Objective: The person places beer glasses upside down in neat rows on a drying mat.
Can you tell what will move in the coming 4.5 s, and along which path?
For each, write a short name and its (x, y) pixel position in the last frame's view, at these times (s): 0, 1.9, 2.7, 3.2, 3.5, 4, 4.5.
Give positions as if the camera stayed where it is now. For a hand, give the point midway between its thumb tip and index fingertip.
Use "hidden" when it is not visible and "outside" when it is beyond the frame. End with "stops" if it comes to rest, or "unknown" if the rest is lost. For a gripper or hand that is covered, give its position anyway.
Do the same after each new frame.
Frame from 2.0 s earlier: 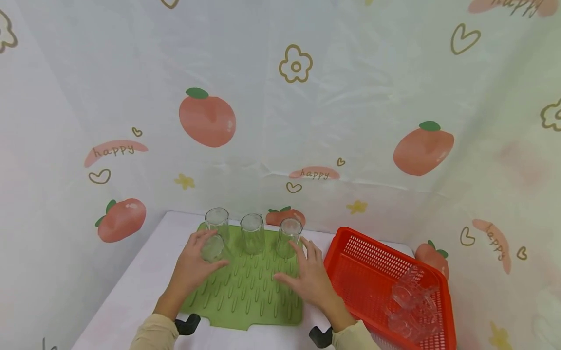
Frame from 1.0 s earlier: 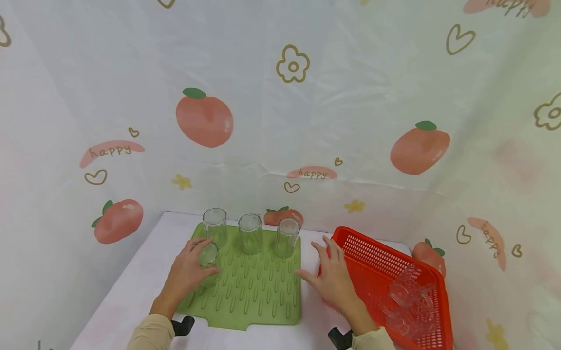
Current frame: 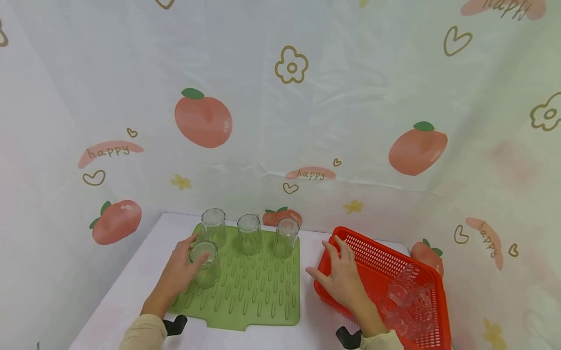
left hand: (199, 244) (187, 262) (189, 283) stops
right hand: (313, 256) (342, 251) (353, 253) (364, 256) (373, 260) (391, 266) (398, 273)

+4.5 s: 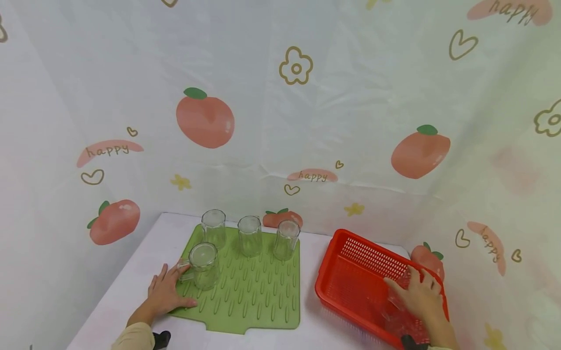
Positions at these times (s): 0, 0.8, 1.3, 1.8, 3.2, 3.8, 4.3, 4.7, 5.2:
clear glass beer mug: (403, 288) (403, 288) (405, 287) (405, 287) (390, 264) (372, 257) (358, 254) (346, 252) (332, 254)
right hand: (400, 277) (404, 279) (407, 278) (410, 279) (390, 255) (373, 250) (362, 248) (353, 249) (337, 251)

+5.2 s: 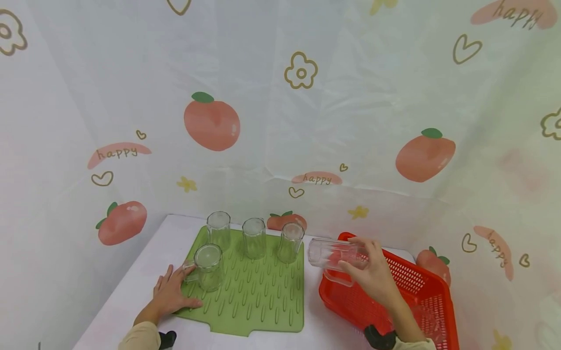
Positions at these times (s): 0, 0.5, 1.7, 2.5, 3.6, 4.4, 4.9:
clear glass beer mug: (336, 256) (320, 256) (275, 259) (267, 261) (260, 262) (255, 265) (255, 265)
left hand: (195, 287) (194, 288) (195, 287) (187, 273) (223, 241) (241, 250) (246, 251)
right hand: (342, 254) (326, 254) (282, 255) (274, 257) (271, 259) (267, 262) (266, 265)

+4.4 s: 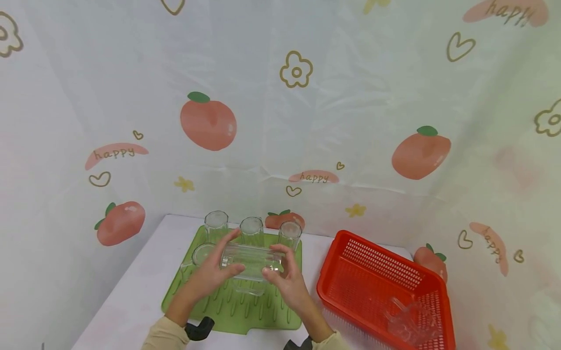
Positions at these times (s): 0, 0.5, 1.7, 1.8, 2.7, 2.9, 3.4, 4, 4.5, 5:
clear glass beer mug: (252, 263) (251, 264) (251, 261) (249, 259) (251, 265) (250, 266) (248, 267) (245, 271) stops
left hand: (237, 249) (243, 250) (251, 257) (253, 258) (260, 267) (258, 269) (256, 269) (254, 263) (247, 256) (214, 247)
right hand: (264, 261) (263, 264) (280, 262) (283, 261) (319, 258) (322, 259) (337, 256) (350, 260) (360, 263) (373, 268)

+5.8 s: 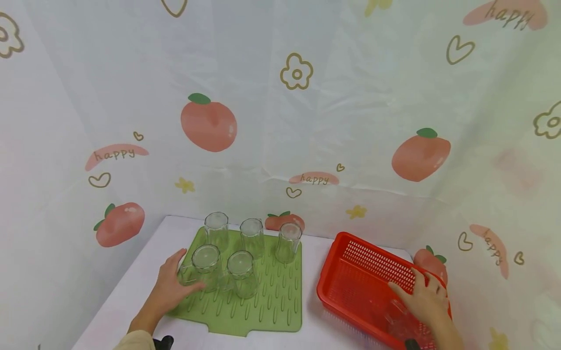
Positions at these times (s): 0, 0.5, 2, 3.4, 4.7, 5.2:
clear glass beer mug: (408, 325) (408, 325) (409, 325) (391, 285) (324, 271) (306, 267)
left hand: (190, 268) (191, 277) (189, 286) (193, 288) stops
right hand: (404, 280) (409, 290) (408, 320) (395, 274) (331, 262) (313, 260)

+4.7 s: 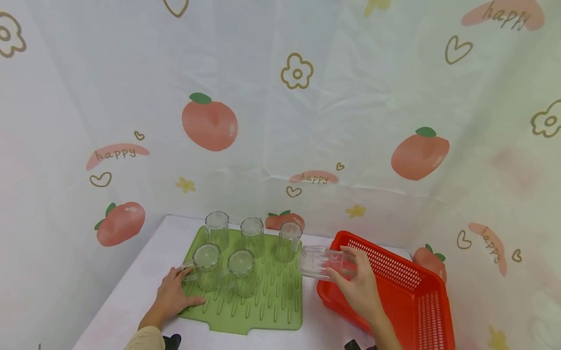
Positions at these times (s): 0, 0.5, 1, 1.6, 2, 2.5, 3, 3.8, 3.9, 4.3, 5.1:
clear glass beer mug: (327, 263) (305, 261) (289, 262) (281, 262) (277, 262) (272, 265) (270, 263) (278, 263) (279, 261) (279, 258) (284, 267)
left hand: (194, 287) (194, 287) (192, 285) (189, 268) (207, 247) (245, 249) (261, 254) (270, 257) (271, 256) (274, 253) (290, 268)
right hand: (331, 261) (314, 258) (300, 258) (293, 259) (289, 259) (286, 261) (287, 259) (292, 258) (292, 259) (298, 257) (306, 248)

